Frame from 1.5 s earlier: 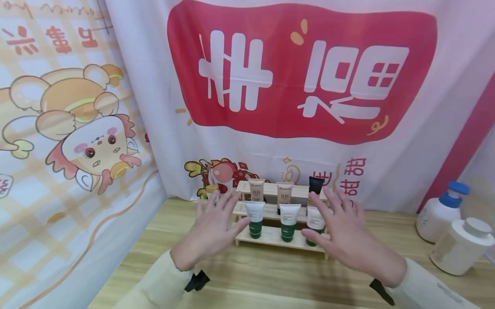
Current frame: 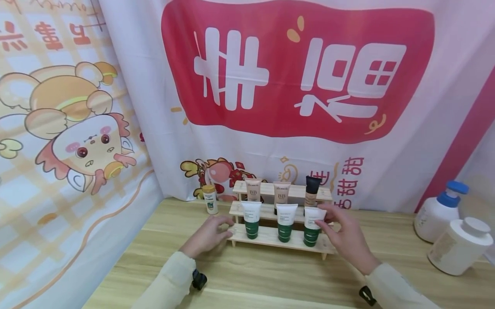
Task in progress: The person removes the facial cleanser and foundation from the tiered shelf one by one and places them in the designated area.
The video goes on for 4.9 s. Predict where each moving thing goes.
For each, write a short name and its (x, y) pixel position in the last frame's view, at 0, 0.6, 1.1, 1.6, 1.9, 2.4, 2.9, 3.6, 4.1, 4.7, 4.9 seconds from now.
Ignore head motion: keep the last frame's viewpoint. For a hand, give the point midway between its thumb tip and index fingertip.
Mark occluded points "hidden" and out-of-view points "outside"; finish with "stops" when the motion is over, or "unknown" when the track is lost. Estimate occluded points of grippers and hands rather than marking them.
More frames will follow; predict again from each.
white and green facial cleanser tube: (312, 227) (347, 212) (346, 219) (340, 224) (340, 228) stops
white and green facial cleanser tube: (285, 222) (285, 222) (285, 222) (285, 222) (285, 222) (285, 222) (285, 222) (285, 223) (285, 224) (334, 213) (354, 210)
right hand: (313, 215) (348, 198) (344, 200) (336, 208) (335, 214) (340, 212) (326, 203) (287, 212) (285, 214) (338, 201) (355, 196)

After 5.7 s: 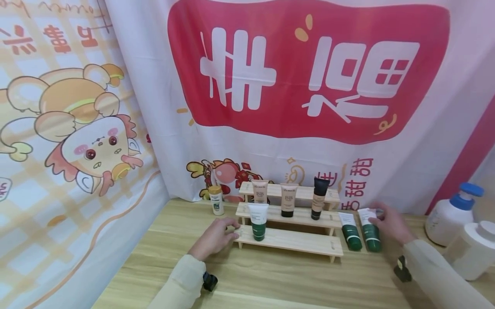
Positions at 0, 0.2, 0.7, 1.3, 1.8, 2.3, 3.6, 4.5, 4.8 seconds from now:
white and green facial cleanser tube: (258, 222) (258, 222) (258, 222) (258, 222) (258, 222) (258, 222) (258, 223) (302, 220) (349, 216)
right hand: (364, 214) (362, 217) (367, 219) (366, 196) (330, 205) (299, 222) (255, 214) (304, 210) (350, 205)

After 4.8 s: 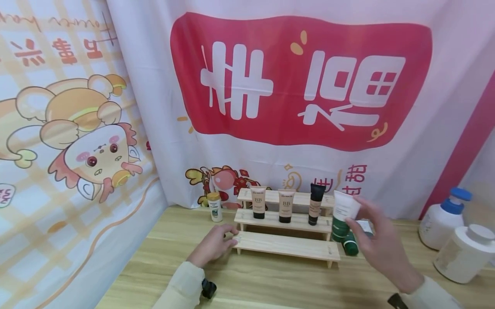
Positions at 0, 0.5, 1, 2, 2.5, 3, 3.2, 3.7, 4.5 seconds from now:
white and green facial cleanser tube: (343, 216) (384, 218) (387, 232) stops
black and beige foundation tube: (316, 204) (316, 204) (316, 204) (316, 204) (316, 204) (316, 204) (315, 202) (314, 204) (355, 238)
right hand: (345, 208) (382, 203) (382, 217) (380, 213) (345, 194) (317, 198) (315, 197) (313, 197) (347, 224)

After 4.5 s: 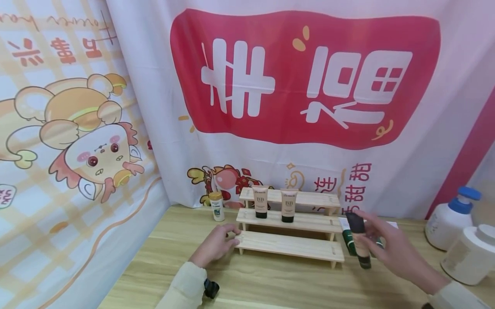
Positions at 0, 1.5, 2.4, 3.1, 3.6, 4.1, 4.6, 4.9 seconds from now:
black and beige foundation tube: (360, 240) (368, 286) stops
beige BB cream tube: (288, 206) (288, 206) (288, 206) (288, 206) (288, 207) (302, 202) (360, 222) (391, 273)
right hand: (351, 224) (355, 271) (321, 213) (284, 194) (281, 197) (297, 192) (353, 211) (369, 249)

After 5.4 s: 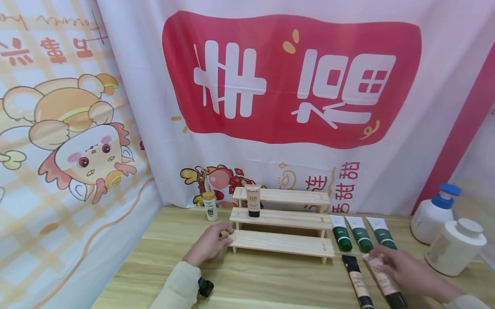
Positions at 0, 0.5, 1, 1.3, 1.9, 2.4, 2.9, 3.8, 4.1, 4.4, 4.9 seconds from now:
beige BB cream tube: (253, 201) (253, 201) (253, 201) (253, 201) (253, 201) (253, 201) (253, 201) (253, 201) (256, 202) (268, 200) (303, 194)
right hand: (366, 263) (368, 262) (367, 263) (366, 264) (366, 261) (334, 233) (284, 207) (248, 190) (251, 191) (264, 188) (300, 181)

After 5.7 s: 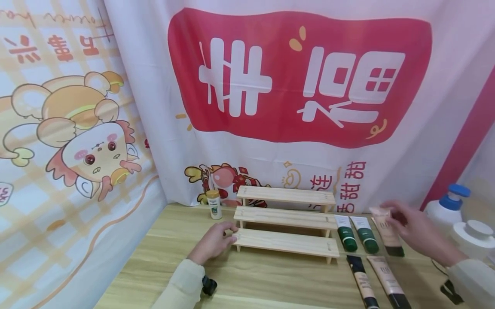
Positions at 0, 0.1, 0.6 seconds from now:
beige BB cream tube: (387, 231) (394, 241) hidden

